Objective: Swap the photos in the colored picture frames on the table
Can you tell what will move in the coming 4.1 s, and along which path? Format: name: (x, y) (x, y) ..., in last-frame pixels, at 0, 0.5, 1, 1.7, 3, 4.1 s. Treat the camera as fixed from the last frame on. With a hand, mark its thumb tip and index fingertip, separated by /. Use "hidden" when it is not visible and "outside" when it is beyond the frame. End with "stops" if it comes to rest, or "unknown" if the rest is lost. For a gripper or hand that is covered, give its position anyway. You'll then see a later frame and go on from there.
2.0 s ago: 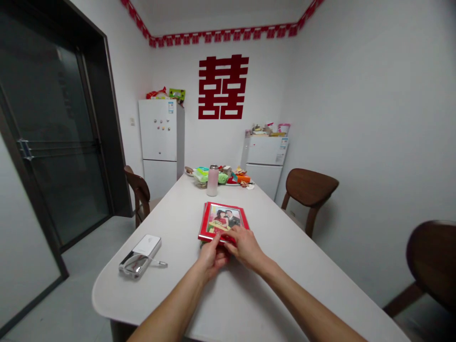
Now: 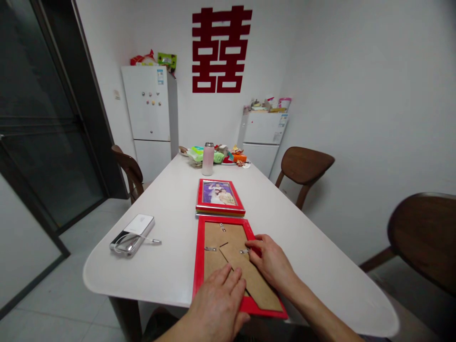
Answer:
red picture frame: (231, 258) (225, 256) (226, 256) (226, 256) (239, 264) (235, 260)
brown backing board with stand: (231, 258) (225, 257) (225, 255) (225, 255) (234, 249) (176, 250)
left hand: (250, 317)/(248, 279) (221, 307)/(213, 258) (220, 306)/(210, 256) (217, 305)/(208, 253) (220, 265)/(211, 236) (165, 243)/(166, 242)
right hand: (251, 248)/(245, 243) (235, 279)/(227, 275) (224, 273)/(216, 266) (211, 242)/(209, 245) (240, 256)/(234, 241) (254, 258)/(252, 249)

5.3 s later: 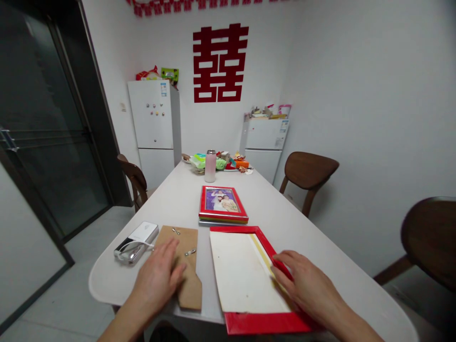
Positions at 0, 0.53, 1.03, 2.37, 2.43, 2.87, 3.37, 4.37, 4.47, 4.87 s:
wedding photo with red dress: (244, 270) (255, 270) (245, 256) (218, 258) (219, 257) (256, 268) (278, 273) (253, 268) stops
left hand: (185, 263)/(182, 243) (272, 327)/(249, 270) (261, 301)/(266, 260) (211, 264)/(211, 251) (211, 264)/(210, 249) (232, 276)/(233, 253) (260, 315)/(265, 302) (243, 338)/(246, 295) (244, 338)/(245, 291) (164, 290)/(171, 262)
right hand: (274, 268)/(273, 265) (279, 260)/(266, 254) (271, 254)/(260, 243) unknown

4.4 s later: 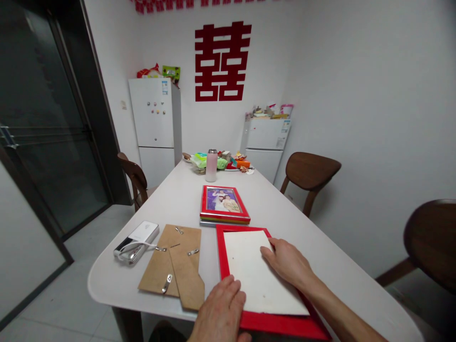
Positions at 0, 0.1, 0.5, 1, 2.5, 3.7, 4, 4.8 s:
brown backing board with stand: (173, 259) (173, 259) (175, 260) (186, 251) (257, 269) (250, 268) (248, 269) (246, 273)
left hand: (245, 341)/(249, 297) (247, 341)/(247, 294) (165, 292)/(172, 263) (176, 286)/(174, 259) (259, 336)/(249, 292) (250, 335)/(241, 295) (247, 337)/(240, 294) (242, 341)/(238, 295)
right hand: (265, 247)/(264, 245) (265, 249)/(267, 245) (223, 268)/(220, 251) (208, 284)/(201, 252) (278, 266)/(270, 261) (258, 301)/(250, 305) (258, 302)/(251, 307) (253, 298)/(247, 301)

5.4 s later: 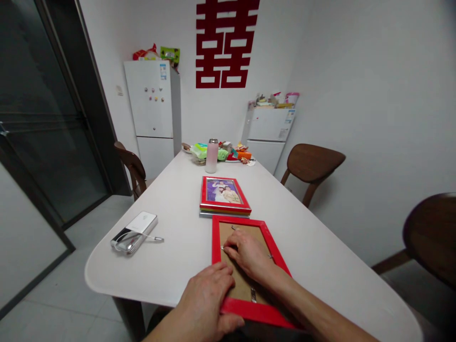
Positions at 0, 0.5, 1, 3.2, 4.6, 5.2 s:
red picture frame: (247, 262) (248, 264) (249, 266) (295, 237) (308, 244) (308, 244)
wedding photo with red dress: hidden hidden hidden (294, 237) (308, 244) (308, 244)
red picture frame: (224, 193) (224, 193) (224, 193) (224, 193) (235, 267) (232, 266)
left hand: (242, 329)/(236, 285) (241, 329)/(236, 283) (245, 331)/(238, 284) (254, 242)/(247, 226) (256, 315)/(266, 296) (257, 316)/(261, 296)
right hand: (227, 246)/(225, 250) (236, 228)/(235, 232) (241, 221)/(241, 226) (290, 222)/(286, 215) (258, 255)/(251, 245) (255, 253)/(250, 251)

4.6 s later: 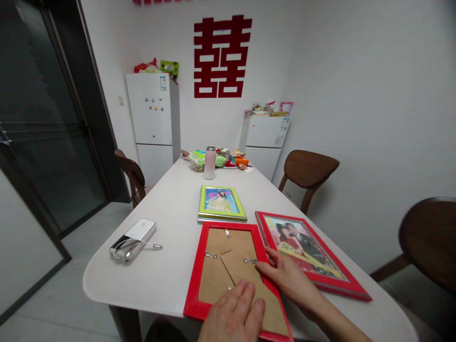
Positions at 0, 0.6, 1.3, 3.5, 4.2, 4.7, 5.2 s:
red picture frame: (233, 274) (230, 273) (228, 269) (240, 276) (240, 276) (237, 274) (251, 268)
brown backing board with stand: (233, 273) (229, 269) (223, 267) (231, 267) (164, 266) (157, 260) (157, 260)
purple wedding photo with paper insert: (221, 197) (221, 197) (221, 197) (221, 197) (221, 197) (239, 272) (248, 264)
left hand: (253, 322)/(263, 302) (254, 324)/(258, 303) (230, 334)/(221, 283) unknown
right hand: (254, 261)/(248, 251) (252, 259)/(248, 258) (229, 296)/(223, 299) (252, 272)/(242, 252) (181, 268)/(183, 266) (264, 261)/(260, 244) (271, 244)/(271, 225)

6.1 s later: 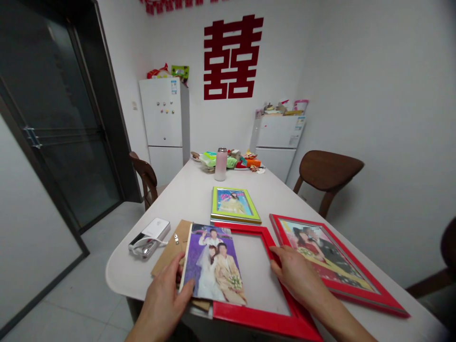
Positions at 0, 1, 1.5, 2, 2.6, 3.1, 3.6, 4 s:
brown backing board with stand: (177, 255) (177, 255) (177, 255) (177, 255) (177, 255) (183, 260) (181, 249) (253, 271)
purple wedding photo with paper insert: (214, 263) (219, 260) (237, 242) (259, 269) (251, 268) (253, 268) (253, 268) hidden
left hand: (189, 277)/(186, 253) (215, 303)/(224, 263) (226, 254)/(230, 241) (231, 298)/(225, 261) (238, 313)/(234, 274) (170, 270)/(168, 249) (174, 256)/(176, 235) (237, 309)/(233, 266)
right hand: (275, 258)/(270, 255) (233, 250)/(229, 249) (251, 243)/(243, 238) unknown

